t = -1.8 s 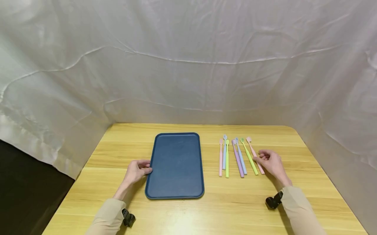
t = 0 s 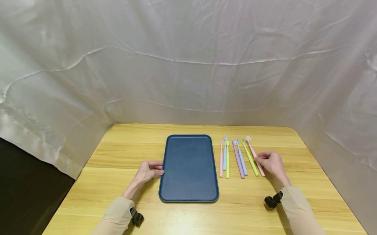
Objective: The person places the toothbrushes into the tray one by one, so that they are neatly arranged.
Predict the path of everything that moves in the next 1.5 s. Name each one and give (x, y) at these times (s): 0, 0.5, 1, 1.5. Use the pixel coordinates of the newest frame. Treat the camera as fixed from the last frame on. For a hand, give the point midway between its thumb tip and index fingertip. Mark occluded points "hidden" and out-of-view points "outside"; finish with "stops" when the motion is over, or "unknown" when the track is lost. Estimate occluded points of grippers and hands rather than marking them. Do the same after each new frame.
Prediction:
pink toothbrush: (255, 155) (255, 153) (249, 151) (234, 152)
right hand: (257, 157) (256, 155) (248, 154) (232, 156)

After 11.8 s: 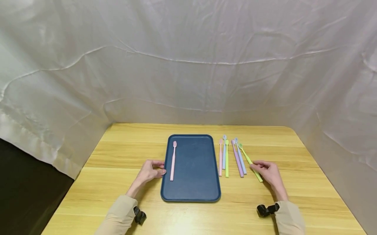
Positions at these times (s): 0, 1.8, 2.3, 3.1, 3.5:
lime green toothbrush: (251, 163) (252, 163) (249, 160) (234, 157) hidden
right hand: (253, 163) (253, 166) (250, 163) (234, 159) unknown

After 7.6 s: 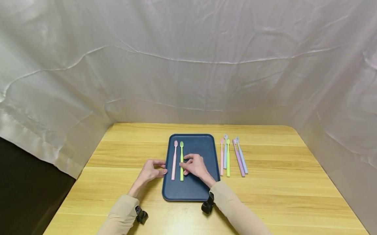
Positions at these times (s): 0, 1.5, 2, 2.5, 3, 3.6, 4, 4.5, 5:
right hand: (182, 161) (180, 161) (180, 161) (181, 160) (201, 159) (245, 158) (250, 159) (247, 160) (247, 160)

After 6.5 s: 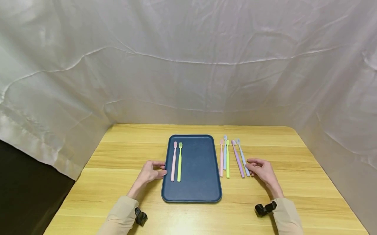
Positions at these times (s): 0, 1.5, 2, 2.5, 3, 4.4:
light blue toothbrush: (243, 158) (246, 163) (248, 165) (248, 165) (249, 165) (244, 160)

